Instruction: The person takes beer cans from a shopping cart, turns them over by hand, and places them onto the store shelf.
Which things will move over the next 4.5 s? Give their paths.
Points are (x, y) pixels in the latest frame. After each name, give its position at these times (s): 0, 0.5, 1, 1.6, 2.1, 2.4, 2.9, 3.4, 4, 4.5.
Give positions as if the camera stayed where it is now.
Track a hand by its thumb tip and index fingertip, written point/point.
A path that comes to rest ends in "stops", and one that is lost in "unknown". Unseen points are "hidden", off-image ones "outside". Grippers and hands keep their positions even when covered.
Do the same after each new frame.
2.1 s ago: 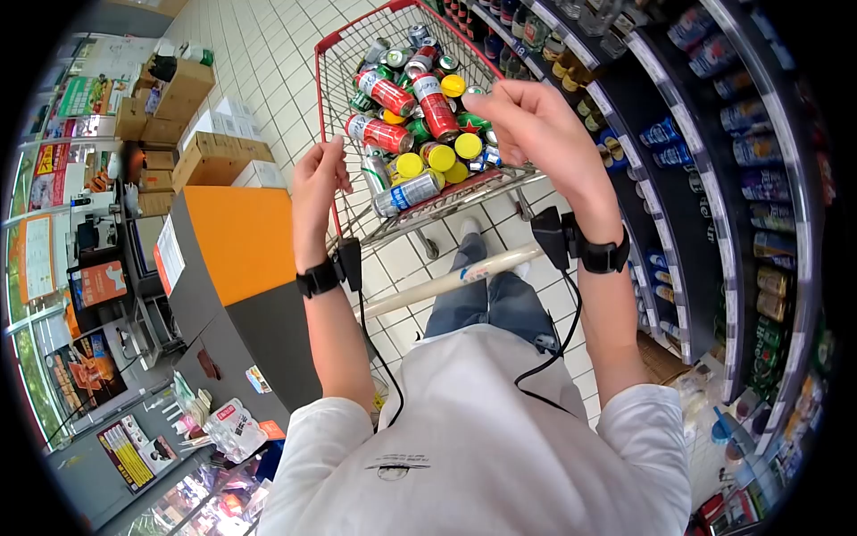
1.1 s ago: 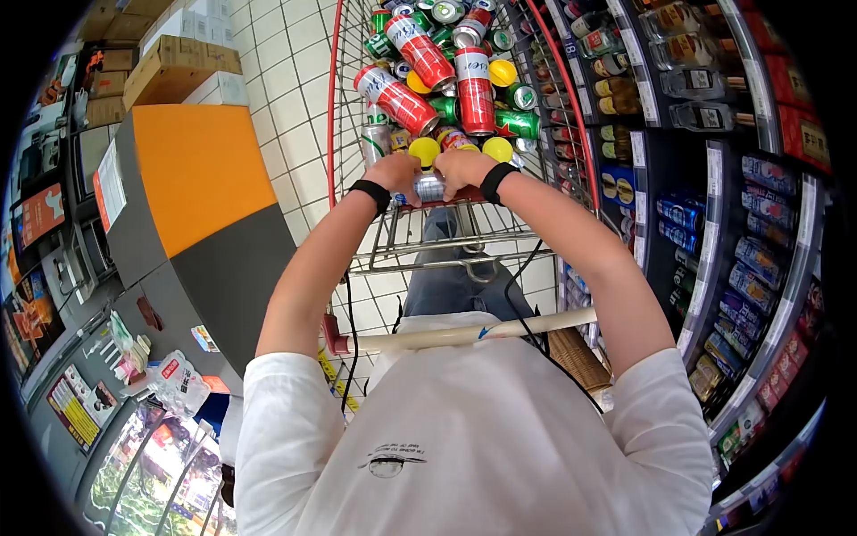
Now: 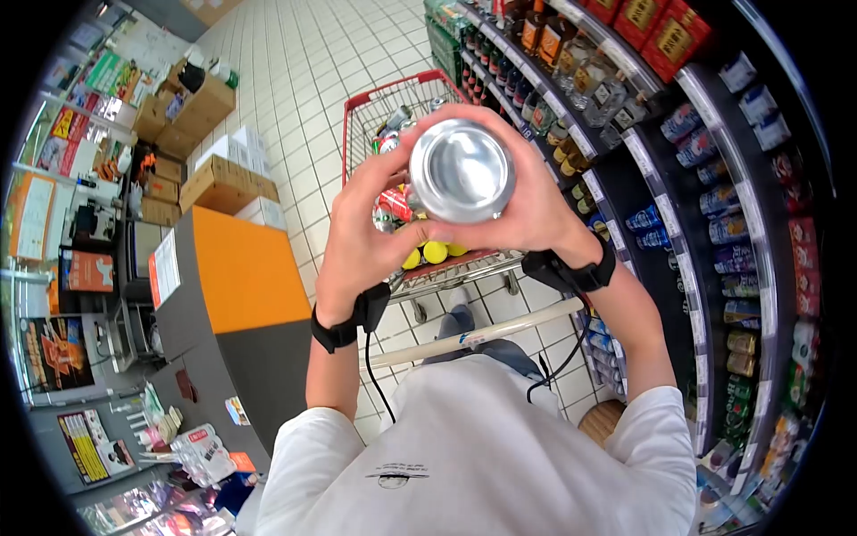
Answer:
silver and blue beer can: (459, 172) (628, 291) (662, 374) (568, 421) (442, 404) (459, 453) outside outside outside (647, 494)
left hand: (438, 227)/(415, 150) (559, 288)/(580, 214) (598, 362)/(630, 309) (508, 357)/(534, 311) (430, 347)/(425, 297) (439, 387)/(455, 354) (506, 524)/(575, 475) outside outside (634, 496)/(652, 488)
right hand: (433, 239)/(426, 118) (596, 346)/(664, 259) (613, 416)/(709, 395) (587, 506)/(606, 365) (457, 447)/(443, 389) (386, 487)/(474, 441) outside outside outside (626, 500)/(656, 484)

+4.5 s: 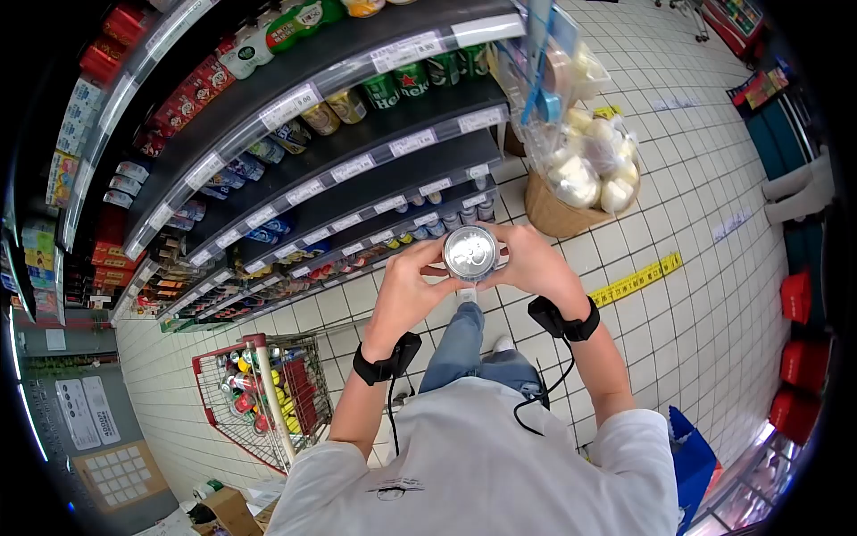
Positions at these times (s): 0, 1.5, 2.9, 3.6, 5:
silver and blue beer can: (471, 253) (475, 236) (460, 181) (460, 178) hidden
left hand: (467, 281)/(460, 244) (471, 243)/(469, 224) (461, 187)/(457, 178) (463, 188)/(450, 175) (447, 349)/(446, 347)
right hand: (483, 289)/(468, 229) (480, 240)/(478, 218) (462, 196)/(472, 182) (465, 201)/(472, 188) (467, 349)/(469, 342)

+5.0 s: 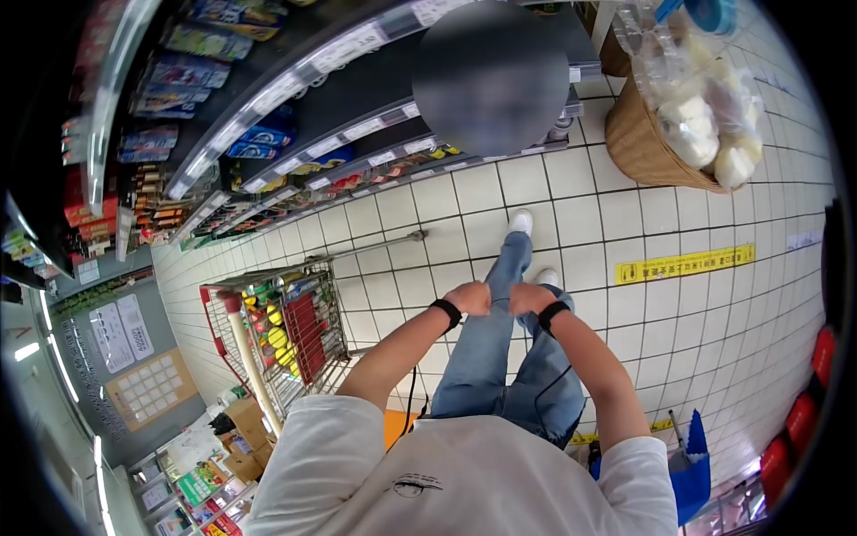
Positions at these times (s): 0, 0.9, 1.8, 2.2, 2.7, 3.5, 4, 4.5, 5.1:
red Budweiser can: hidden (263, 363) (263, 363) (263, 363) (263, 363) (269, 357) (241, 376) (196, 452) (198, 451)
red-rimmed shopping cart: (279, 342) (279, 342) (261, 333) (262, 343) (259, 347) (252, 350) (249, 352) (231, 395) (231, 395)
left hand: (485, 313)/(484, 307) (193, 420)/(200, 408) (299, 449)/(276, 427) (292, 446)/(275, 427) (251, 439)/(256, 418) (281, 357)/(268, 341) (252, 379)/(232, 363) (193, 464)/(187, 441) (212, 455)/(181, 458)
right hand: (510, 310)/(515, 301) (290, 296)/(291, 274) (290, 415)/(260, 370) (289, 413)/(260, 370) (292, 411)/(281, 367) (291, 417)/(284, 379) (293, 414)/(284, 372) (215, 469)/(195, 431) (195, 458)/(207, 445)

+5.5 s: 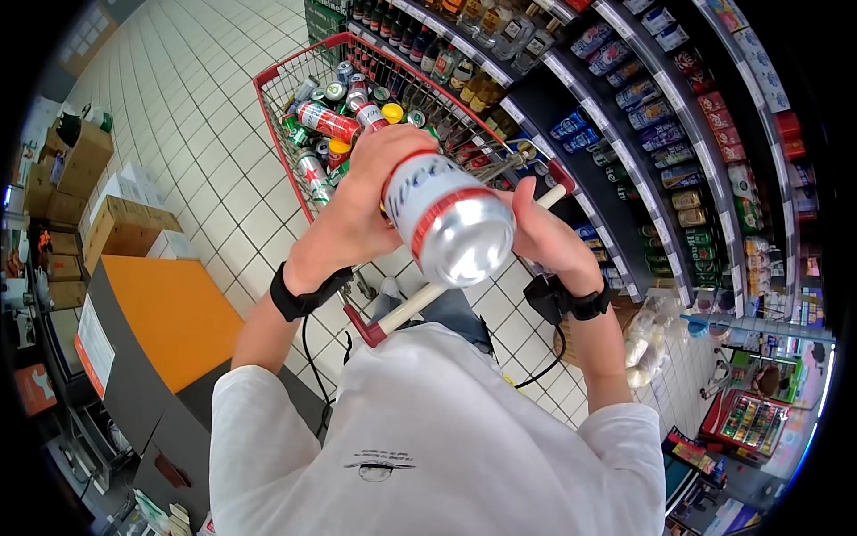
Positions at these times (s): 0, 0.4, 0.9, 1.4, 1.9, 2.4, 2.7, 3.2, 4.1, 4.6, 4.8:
red Budweiser can: (439, 212) (434, 190) (449, 164) (470, 222) (463, 202) (463, 196) (462, 197) (446, 203) (396, 170) (384, 200) (391, 206)
left hand: (426, 219)/(437, 148) (434, 234)/(413, 143) (439, 201)/(403, 132) (434, 252)/(432, 162) (448, 224)/(419, 147) (448, 221)/(420, 147) (448, 224)/(424, 147) (430, 248)/(413, 174) (401, 187)/(386, 156) (384, 211)/(372, 191) (388, 218)/(377, 200)
right hand: (508, 177)/(441, 198) (424, 281)/(449, 116) (402, 217)/(484, 92) (453, 285)/(455, 147) (448, 265)/(463, 128) (451, 253)/(465, 126) (450, 254)/(466, 129) (441, 258)/(440, 149) (426, 167)/(407, 141) (415, 193)/(407, 182) (417, 199)/(416, 188)

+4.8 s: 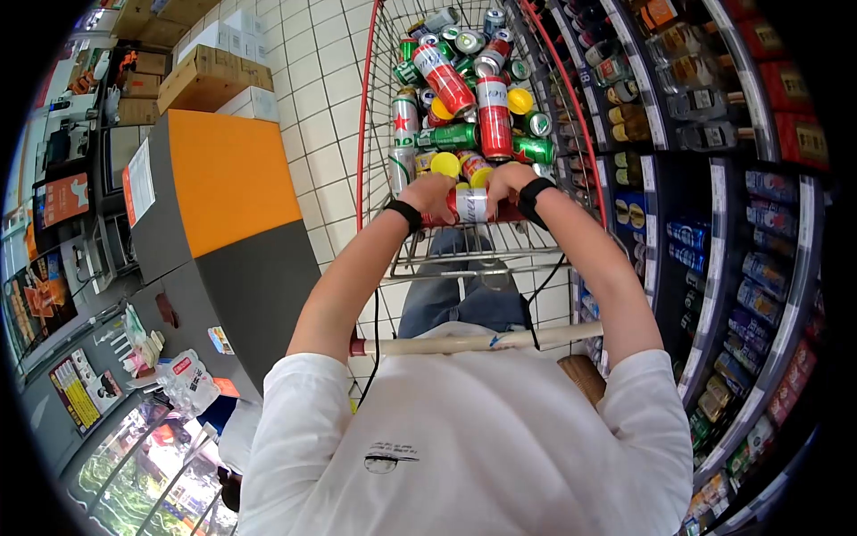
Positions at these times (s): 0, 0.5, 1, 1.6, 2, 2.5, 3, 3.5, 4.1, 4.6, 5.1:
red Budweiser can: (443, 79) (443, 79) (441, 79) (465, 79) (495, 89) (470, 174) (538, 304) (550, 373) (489, 398) (498, 196) (474, 138)
left hand: (447, 219)/(450, 191) (461, 102)/(439, 108) (467, 83)/(442, 91) (472, 85)/(474, 104) (505, 155)/(482, 122) (498, 195)/(423, 73) (509, 353)/(553, 230) (508, 425)/(450, 342) (467, 446)/(412, 352) (468, 295)/(481, 160) (454, 166)/(469, 111)
right hand: (487, 215)/(499, 195) (477, 190)/(496, 187) (482, 163)/(494, 159) (494, 77)/(488, 98) (497, 66)/(476, 61) (454, 241)/(458, 98) (482, 313)/(544, 110) (465, 373)/(567, 182) (466, 411)/(459, 277) (461, 279)/(493, 117) (489, 169)/(495, 118)

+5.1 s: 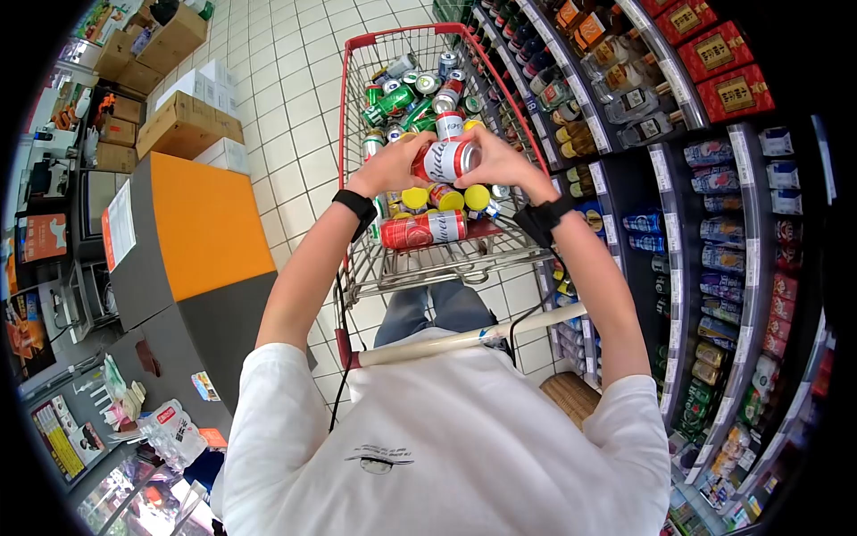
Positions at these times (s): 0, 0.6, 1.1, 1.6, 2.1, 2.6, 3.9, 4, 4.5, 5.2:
red Budweiser can: (443, 161) (428, 169) (427, 174) (430, 174) (424, 176) (424, 176) (424, 176) (424, 176) (424, 176) hidden
red Budweiser can: (451, 130) (451, 130) (451, 130) (452, 138) (452, 141) (461, 149) (431, 171) (425, 184) (425, 352) (449, 373)
left hand: (428, 187)/(437, 138) (414, 186)/(421, 153) (413, 190)/(420, 159) (416, 179)/(411, 147) (417, 186)/(412, 166) (439, 194)/(436, 182) (430, 178)/(380, 91) (438, 207)/(379, 98) (444, 342)/(384, 205) (453, 339)/(435, 215)
right hand: (458, 186)/(459, 143) (444, 190)/(446, 154) (442, 194)/(444, 159) (444, 151)/(460, 157) (443, 163)/(461, 159) (454, 167)/(475, 161) (452, 235)/(471, 137) (450, 243)/(465, 140) (447, 308)/(478, 172) (452, 288)/(501, 191)

